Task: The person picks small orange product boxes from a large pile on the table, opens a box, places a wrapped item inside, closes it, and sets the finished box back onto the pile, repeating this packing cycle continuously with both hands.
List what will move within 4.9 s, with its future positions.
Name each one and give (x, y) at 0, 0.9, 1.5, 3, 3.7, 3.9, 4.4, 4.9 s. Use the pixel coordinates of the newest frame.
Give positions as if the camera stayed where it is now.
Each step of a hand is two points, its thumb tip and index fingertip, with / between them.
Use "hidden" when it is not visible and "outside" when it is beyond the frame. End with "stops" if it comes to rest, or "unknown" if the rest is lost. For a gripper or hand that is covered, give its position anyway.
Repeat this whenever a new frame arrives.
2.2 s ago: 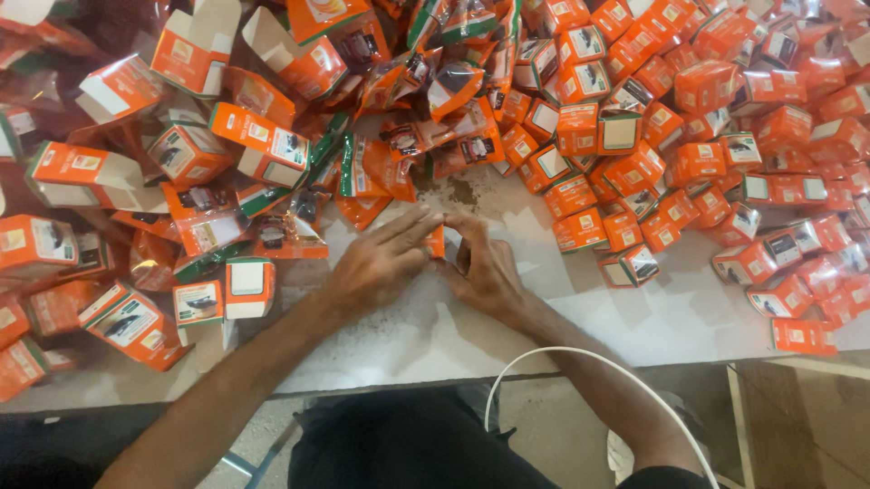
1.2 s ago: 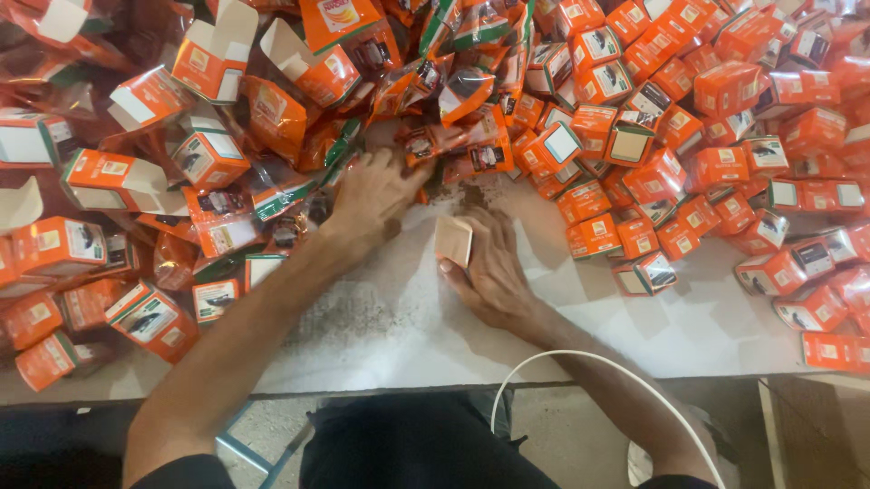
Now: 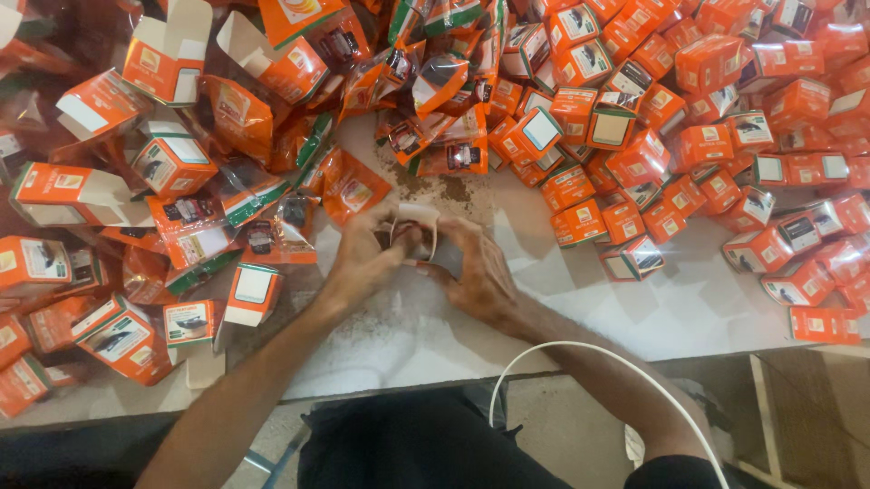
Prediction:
small orange carton: (415, 236) (420, 249) (478, 195) (587, 166) stops
small orange carton: (253, 293) (253, 293) (237, 295) (436, 261) (407, 245) (404, 244) (409, 255) (414, 254)
orange and green plastic pouch: (352, 189) (352, 189) (352, 189) (424, 260) (405, 250) (399, 248) hidden hidden
left hand: (421, 233)/(420, 210) (413, 276)/(416, 248) (337, 277)/(327, 250) (415, 267)/(421, 242) (405, 234)/(395, 222) (404, 255)/(405, 234) (403, 278)/(405, 248) (410, 282)/(397, 269)
right hand: (422, 267)/(445, 215) (436, 271)/(441, 234) (475, 211)/(488, 191) (427, 281)/(419, 237) (422, 276)/(421, 233) (421, 272)/(410, 236) (418, 278)/(424, 247) (423, 276)/(429, 240)

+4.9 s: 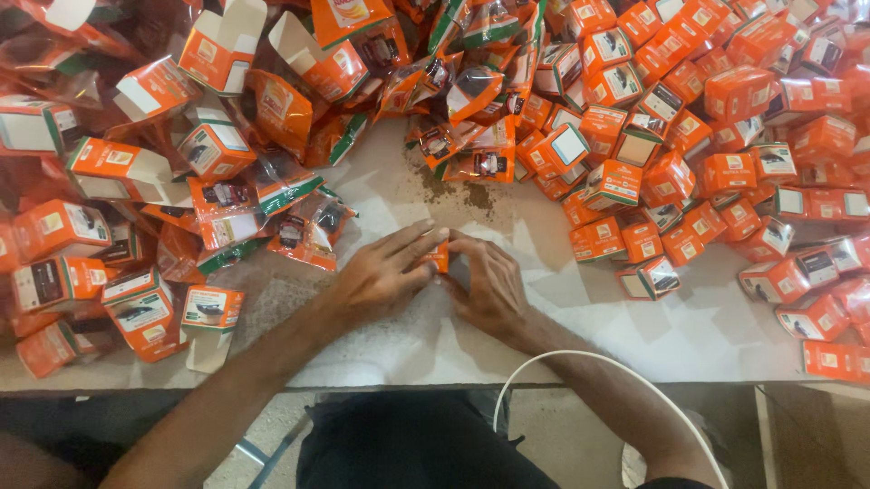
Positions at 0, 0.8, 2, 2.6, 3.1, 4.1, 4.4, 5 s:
small orange carton: (436, 258) (582, 85) stops
small orange carton: (216, 56) (450, 222) (435, 244) (427, 244) (430, 251) (513, 172) (646, 62) (646, 62)
small orange carton: (216, 148) (216, 148) (216, 148) (216, 148) (216, 148) (216, 148) (252, 131) (430, 242)
orange and green plastic pouch: (311, 228) (311, 228) (431, 243) (423, 246) hidden hidden hidden hidden
orange and green plastic pouch: (284, 182) (284, 182) (284, 182) (284, 182) (284, 182) (284, 182) (284, 182) (311, 192)
left hand: (432, 285)/(421, 271) (424, 269)/(428, 227) (434, 258)/(439, 239) (429, 242)/(432, 231) (419, 245)/(427, 230) (319, 196)/(316, 156) (288, 167)/(246, 129) (317, 203)/(300, 175)
right hand: (443, 280)/(453, 246) (434, 269)/(446, 211) (445, 275)/(445, 231) (436, 274)/(438, 238) (439, 277)/(438, 243) (493, 203)/(544, 172) (440, 253)/(475, 193) (430, 272)/(440, 220)

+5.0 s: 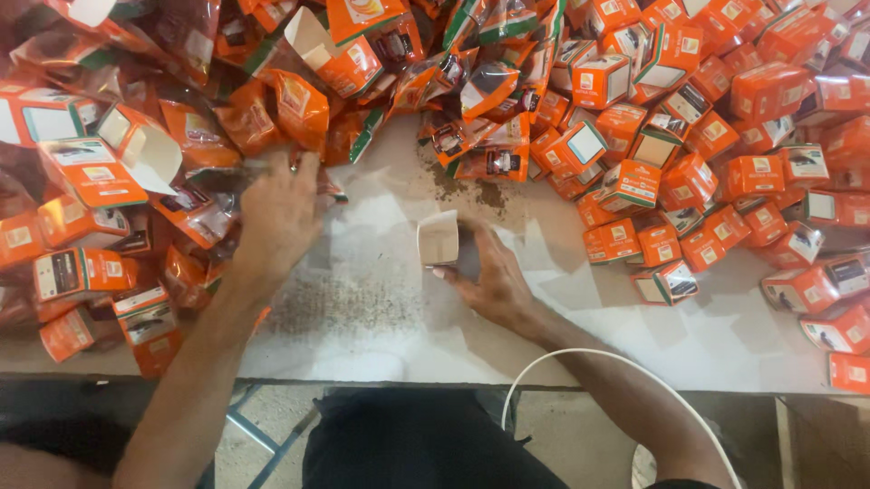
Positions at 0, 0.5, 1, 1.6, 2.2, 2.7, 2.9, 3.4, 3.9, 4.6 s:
small orange carton: (440, 243) (462, 258) (454, 250) (436, 247) (430, 252) (444, 258) (441, 257) (440, 259) (563, 96) (563, 96)
small orange carton: (347, 64) (347, 64) (347, 64) (347, 64) (347, 64) (347, 64) (347, 64) (347, 64) (350, 64) (449, 239)
orange and green plastic pouch: (322, 190) (443, 256) (447, 251) (431, 250) hidden hidden hidden hidden hidden hidden
left hand: (328, 201)/(312, 174) (433, 284)/(433, 274) (456, 280)/(444, 239) (438, 253)/(426, 223) (426, 249)/(428, 244) (430, 277)/(433, 259) (426, 276)/(428, 263) (424, 282)/(420, 272) (361, 105)/(350, 51) (358, 186)/(379, 134)
right hand: (440, 273)/(451, 221) (449, 280)/(451, 235) (452, 281)/(455, 230) (440, 285)/(456, 228) (449, 280)/(436, 236) (452, 282)/(463, 248) (450, 282)/(459, 247) (446, 282)/(450, 240) (480, 224)/(534, 183) (447, 261)/(462, 215)

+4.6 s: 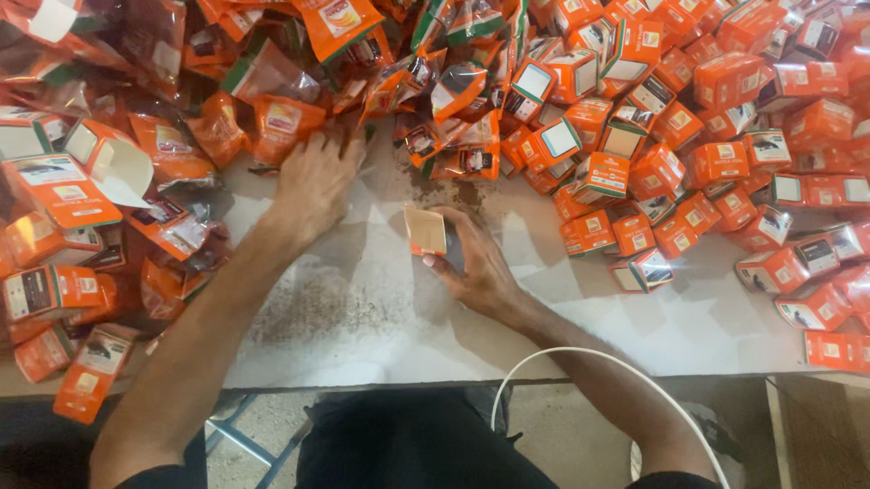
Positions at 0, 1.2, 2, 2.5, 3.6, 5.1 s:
small orange carton: (427, 235) (417, 242) (425, 243) (421, 248) (604, 84) (604, 84)
small orange carton: (48, 19) (48, 19) (48, 19) (48, 19) hidden (436, 236)
orange and green plastic pouch: (343, 136) (416, 243) (419, 244) hidden hidden hidden
orange and green plastic pouch: (283, 128) (283, 128) (283, 128) (283, 128) (283, 128) (421, 234)
left hand: (335, 188)/(353, 135) (418, 246)/(419, 216) (402, 226)/(411, 224) (412, 270)/(427, 239) unknown
right hand: (427, 258)/(439, 211) (424, 272)/(442, 219) (448, 262)/(431, 234) (434, 270)/(452, 233) (438, 232)/(470, 181) (428, 270)/(426, 223)

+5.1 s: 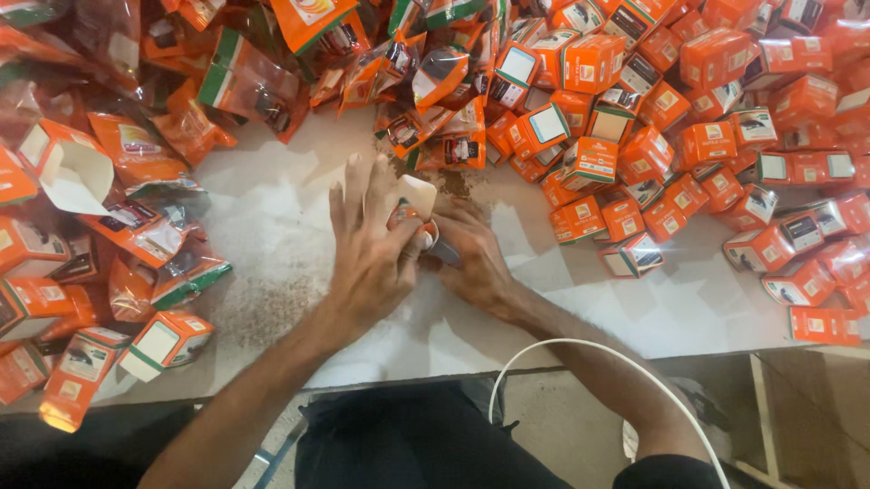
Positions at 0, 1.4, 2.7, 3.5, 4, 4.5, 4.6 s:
small orange carton: (427, 228) (414, 249) (423, 213) (536, 40) stops
small orange carton: (67, 163) (67, 163) (67, 163) (426, 233) (419, 242) (435, 250) (428, 242)
orange and green plastic pouch: (411, 130) (411, 130) (411, 130) (431, 134) (381, 266) (429, 253) (421, 242)
left hand: (418, 240)/(419, 222) (404, 261)/(413, 235) (310, 247)/(303, 214) (393, 165)/(428, 115) (385, 259)/(363, 255) (408, 269)/(416, 236) (400, 253)/(411, 225)
right hand: (420, 263)/(416, 216) (422, 264)/(434, 230) (440, 219)/(463, 180) (430, 259)/(435, 208) (424, 273)/(425, 230) (421, 270)/(421, 233) (416, 270)/(420, 230)

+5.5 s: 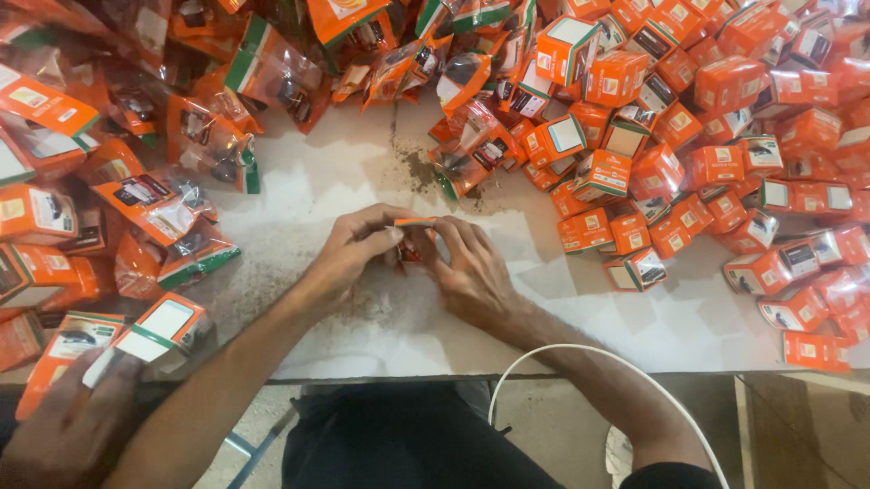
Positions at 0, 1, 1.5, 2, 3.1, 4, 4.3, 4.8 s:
small orange carton: (415, 240) (425, 249) (591, 97) (580, 94) stops
small orange carton: (165, 327) (165, 327) (156, 289) (451, 242) (424, 249) (412, 243) (413, 246) (419, 253)
orange and green plastic pouch: (476, 153) (476, 153) (476, 153) (476, 153) (422, 252) (403, 244) hidden hidden
left hand: (400, 247)/(419, 224) (414, 278)/(413, 262) (260, 303)/(211, 281) (429, 202)/(428, 168) (416, 271)/(423, 243) (405, 247)/(411, 229) (407, 236)/(404, 232) (409, 274)/(415, 249)
right hand: (432, 266)/(417, 234) (433, 271)/(441, 235) (459, 222)/(539, 181) (445, 258)/(454, 208) (439, 273)/(423, 224) (438, 270)/(414, 229) (430, 269)/(418, 236) (433, 269)/(441, 241)

